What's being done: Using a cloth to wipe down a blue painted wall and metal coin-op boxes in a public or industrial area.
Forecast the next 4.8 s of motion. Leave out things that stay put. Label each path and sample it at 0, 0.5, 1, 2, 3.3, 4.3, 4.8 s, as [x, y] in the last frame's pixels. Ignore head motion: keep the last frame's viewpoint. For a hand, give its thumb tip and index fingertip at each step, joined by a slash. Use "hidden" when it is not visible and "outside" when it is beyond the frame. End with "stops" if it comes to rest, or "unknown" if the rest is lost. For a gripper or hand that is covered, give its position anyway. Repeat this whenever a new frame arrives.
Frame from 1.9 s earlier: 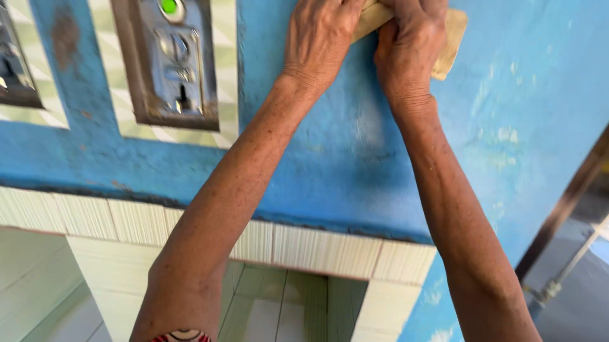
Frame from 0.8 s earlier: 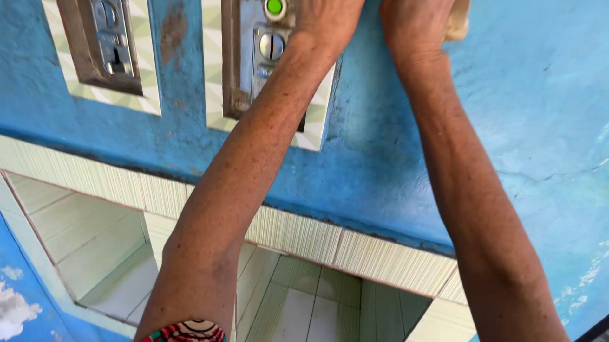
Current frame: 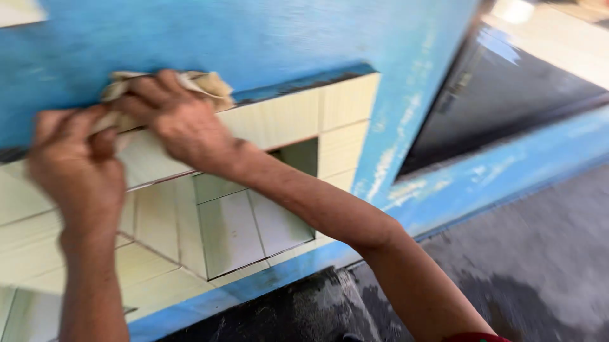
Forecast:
tan wiping cloth: [167, 95] [224, 80] [394, 141] [386, 255] [502, 127] [471, 131] [464, 139]
left hand: [105, 140]/[106, 117] [196, 94]/[201, 84] [366, 137]/[371, 135] [372, 241]/[369, 231] [492, 144]/[488, 131] [452, 150]/[454, 141] [455, 152]/[457, 146]
right hand: [151, 118]/[119, 95] [228, 86]/[215, 71] unknown

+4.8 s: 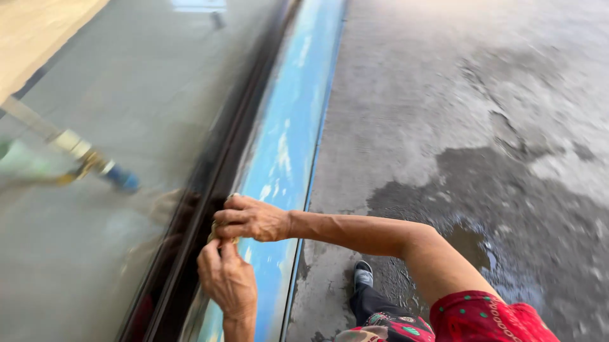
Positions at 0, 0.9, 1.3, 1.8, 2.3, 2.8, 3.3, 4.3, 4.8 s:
tan wiping cloth: [225, 230] [280, 222] [305, 188] [340, 143] [361, 106] outside hidden hidden hidden
yellow chamois cloth: hidden hidden hidden [285, 5] [285, 5] [388, 15] outside [503, 280] outside
left hand: [235, 243]/[230, 235] [239, 233]/[236, 227] [264, 188]/[261, 188] [307, 119]/[306, 114] [244, 68]/[214, 42] [362, 62]/[360, 62] [362, 26]/[354, 34] [439, 300]/[433, 305] outside
right hand: [234, 236]/[219, 232] [233, 230]/[223, 221] [258, 187]/[251, 177] [310, 117]/[306, 110] [360, 101]/[352, 103] outside [358, 6]/[357, 12] [424, 267]/[425, 299] outside

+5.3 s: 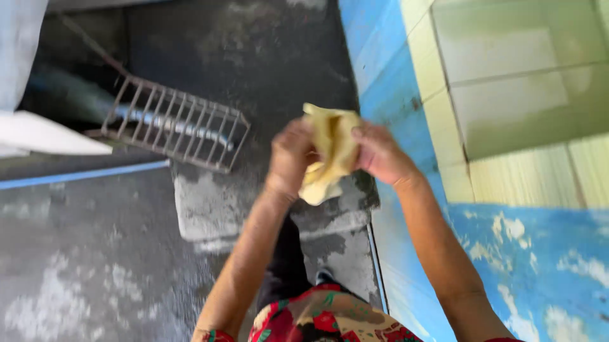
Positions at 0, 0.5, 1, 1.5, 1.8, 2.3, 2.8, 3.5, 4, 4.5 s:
yellow chamois cloth: [328, 152] outside outside outside outside hidden hidden hidden hidden hidden
left hand: [309, 130]/[317, 130] [320, 52]/outside outside outside outside outside outside outside unknown
right hand: [357, 127]/[343, 124] [384, 1]/outside outside/[434, 1] outside outside outside outside outside unknown

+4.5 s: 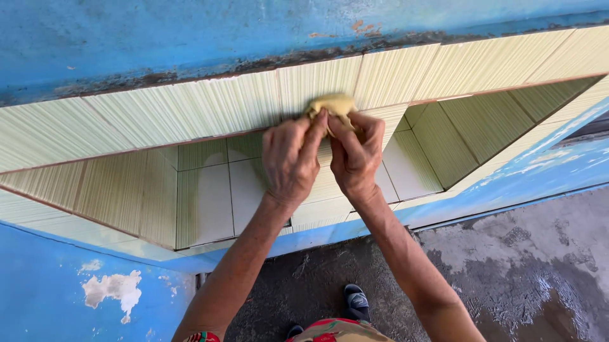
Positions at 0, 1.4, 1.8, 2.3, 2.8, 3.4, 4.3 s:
yellow chamois cloth: [332, 110] [385, 66] [404, 55] [415, 54] [416, 93] [437, 90] [465, 88]
left hand: [314, 126]/[323, 106] [364, 97]/[375, 72] [383, 86]/[397, 59] [388, 86]/[407, 58] [389, 117]/[413, 94] [418, 107]/[433, 89] [450, 110]/[468, 89]
right hand: [332, 119]/[332, 109] [380, 93]/[386, 77] [393, 82]/[402, 67] [406, 82]/[412, 66] [409, 116]/[422, 101] [431, 103]/[441, 94] [460, 108]/[469, 97]

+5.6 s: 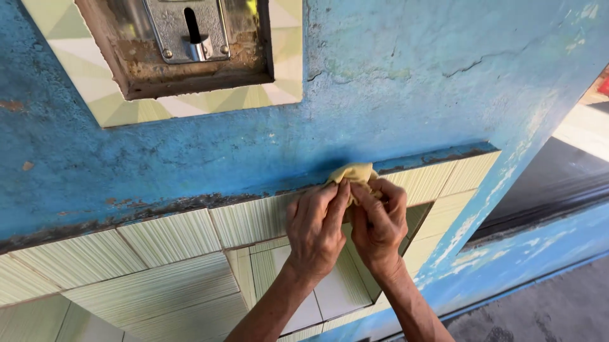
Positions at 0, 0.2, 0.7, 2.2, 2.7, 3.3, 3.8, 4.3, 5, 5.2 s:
yellow chamois cloth: [353, 178] [360, 192] [377, 190] [448, 173] [471, 170] [463, 256] [438, 246] [423, 262] [448, 219] [444, 184]
left hand: [339, 204]/[344, 184] [348, 209]/[353, 192] [366, 206]/[374, 189] [439, 193]/[449, 173] [460, 193]/[470, 171] [440, 222]/[433, 212] [427, 234]/[423, 233] [405, 235]/[410, 228] [435, 236]/[433, 217] [432, 214]/[448, 198]
right hand: [352, 200]/[356, 188] [358, 206]/[362, 197] [375, 203]/[381, 193] [439, 188]/[450, 179] [463, 184]/[474, 177] [456, 228]/[451, 225] [463, 237]/[450, 235] [454, 265]/[449, 265] [445, 224]/[476, 210] [435, 196]/[451, 186]

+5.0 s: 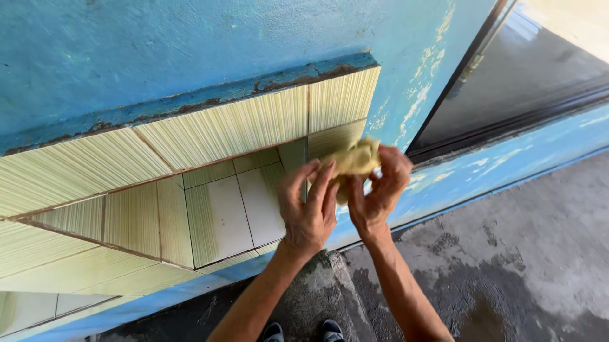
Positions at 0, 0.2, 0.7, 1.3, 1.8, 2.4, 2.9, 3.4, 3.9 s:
yellow chamois cloth: [350, 163] [348, 120] [330, 165] [308, 147] [316, 112] [334, 107] [344, 139] [340, 150] [335, 160]
left hand: [337, 182]/[328, 162] [335, 158]/[343, 139] [325, 182]/[327, 173] [304, 172]/[307, 155] [307, 129]/[306, 121] [320, 126]/[319, 123] [329, 157]/[327, 153] [324, 166]/[325, 164] [321, 176]/[321, 173]
right hand: [352, 168]/[382, 152] [342, 136]/[356, 123] [327, 171]/[336, 166] [304, 159]/[319, 147] [311, 128]/[327, 114] [320, 126]/[338, 117] [327, 153]/[344, 147] [326, 164]/[340, 158] [320, 173]/[332, 170]

